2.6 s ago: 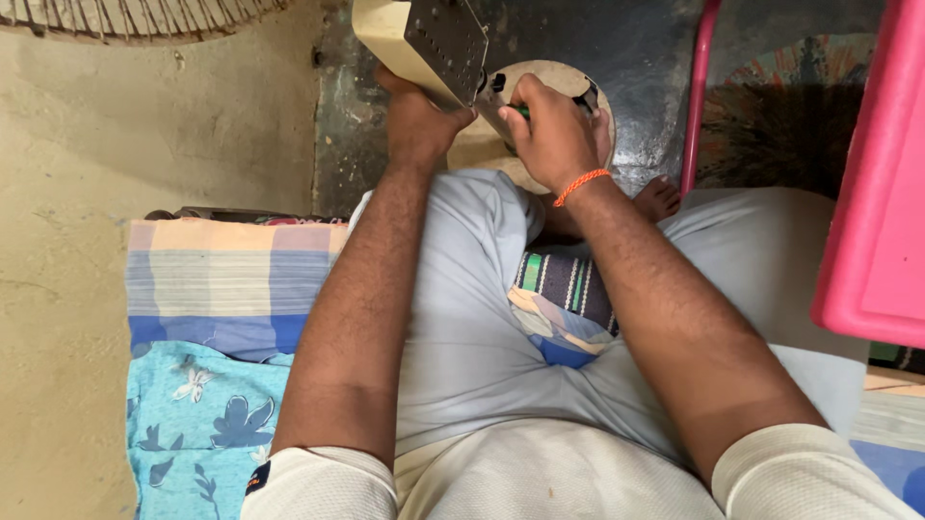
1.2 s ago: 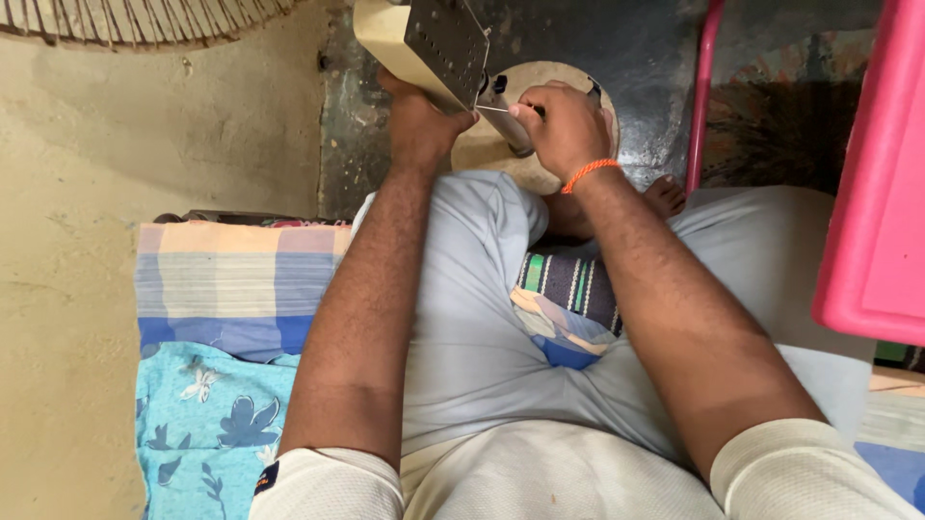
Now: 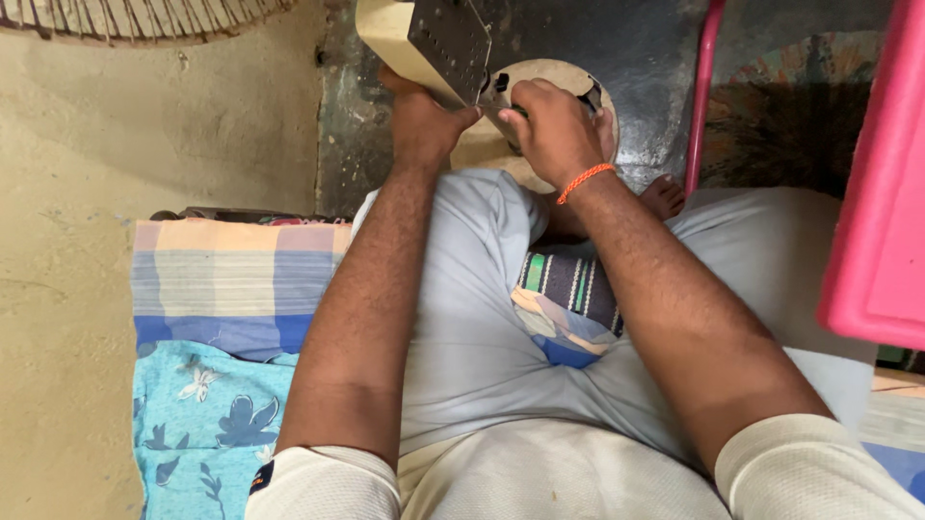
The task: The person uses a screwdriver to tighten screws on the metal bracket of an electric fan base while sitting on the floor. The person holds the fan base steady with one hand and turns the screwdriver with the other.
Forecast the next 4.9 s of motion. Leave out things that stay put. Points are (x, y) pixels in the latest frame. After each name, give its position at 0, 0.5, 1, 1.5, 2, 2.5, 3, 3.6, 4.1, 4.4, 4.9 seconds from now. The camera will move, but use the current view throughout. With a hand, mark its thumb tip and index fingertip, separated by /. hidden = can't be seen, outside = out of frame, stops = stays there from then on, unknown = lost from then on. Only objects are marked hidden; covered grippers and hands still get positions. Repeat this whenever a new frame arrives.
small green-handled screwdriver: (519, 114) (520, 114) (517, 114) (521, 108) (521, 130) (564, 208) (578, 226) (546, 111) (536, 104) stops
pedestal fan stand with cream switch housing: (429, 53) (432, 55) (434, 61) (435, 60) (441, 60) (448, 53) (456, 52) (451, 37) (443, 36) stops
left hand: (478, 113)/(417, 64) (478, 112)/(404, 70) (479, 114)/(408, 69) (477, 120)/(421, 78) (482, 118)/(404, 66) (485, 103)/(402, 63) (496, 96)/(415, 59) (485, 52)/(390, 16) (480, 54)/(387, 19) (480, 50)/(382, 18) (484, 49)/(379, 12)
right hand: (504, 114)/(520, 109) (501, 111)/(518, 123) (501, 111)/(516, 113) (506, 105)/(518, 123) (509, 136)/(526, 140) (545, 223)/(563, 211) (565, 236)/(581, 227) (541, 118)/(544, 101) (532, 109)/(533, 95) stops

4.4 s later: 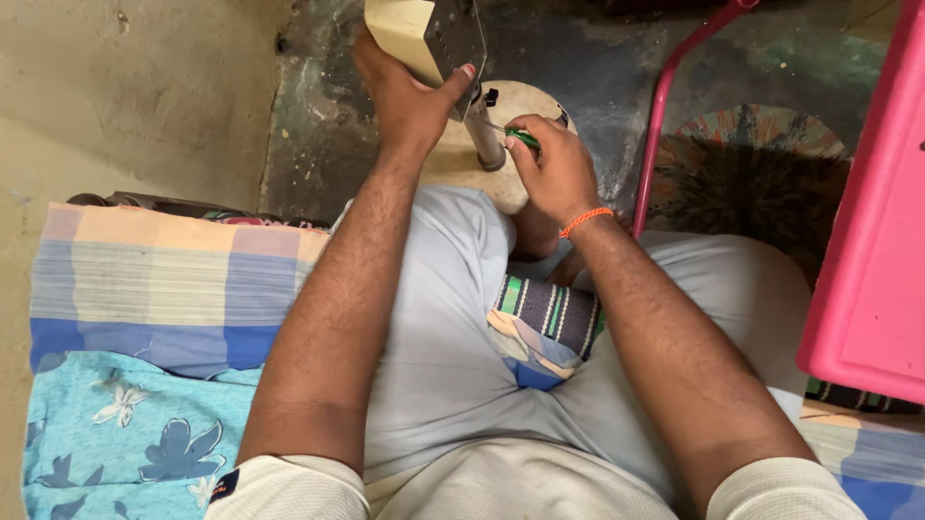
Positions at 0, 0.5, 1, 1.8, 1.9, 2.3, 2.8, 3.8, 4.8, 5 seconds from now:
small green-handled screwdriver: (516, 134) (516, 135) (516, 132) (516, 134) (514, 132) (520, 136) (509, 133) (516, 135) (586, 247) (719, 401)
pedestal fan stand with cream switch housing: (432, 45) (434, 45) (434, 44) (434, 46) (433, 45) (442, 46) (441, 50) (441, 40) (454, 36) (458, 33)
left hand: (463, 71)/(366, 16) (467, 71)/(365, 9) (470, 66)/(376, 15) (469, 66)/(382, 20) (469, 64)/(382, 19) (475, 64)/(385, 14) (469, 63)/(377, 13) (474, 48)/(379, 0) (491, 55)/outside (494, 61)/outside
right hand: (511, 142)/(513, 127) (510, 142)/(513, 127) (511, 140)/(513, 127) (511, 139)/(512, 127) (511, 139)/(512, 128) (511, 140)/(515, 135) (506, 135)/(507, 127) (511, 124)/(508, 141) (603, 257)/(580, 224) (732, 388)/(755, 323)

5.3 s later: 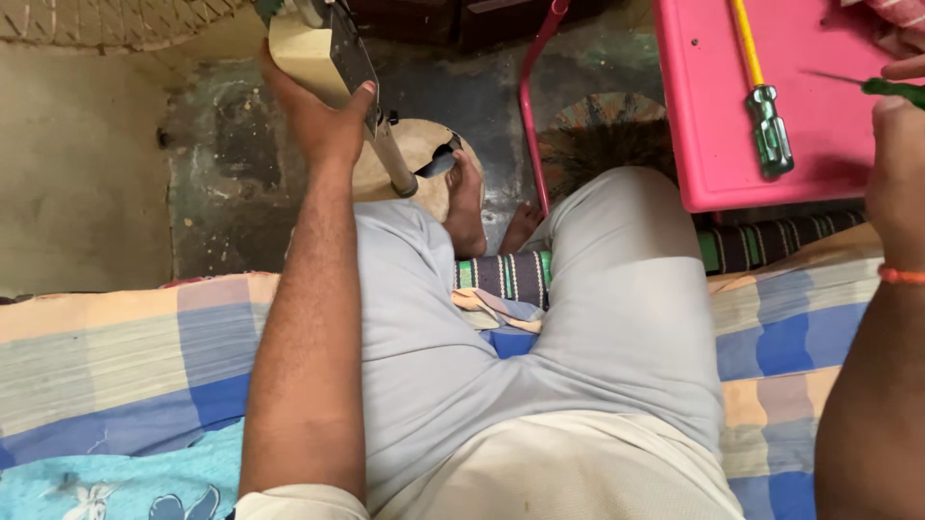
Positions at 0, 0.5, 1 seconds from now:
small green-handled screwdriver: (879, 87) (836, 38) (836, 38)
pedestal fan stand with cream switch housing: (330, 69) (338, 66) (292, 71)
left hand: (368, 86)/(263, 41) (374, 77)/(271, 37) (435, 134)/(335, 75)
right hand: (882, 105)/(882, 66) (855, 117)/(871, 78) (652, 238)/(701, 175)

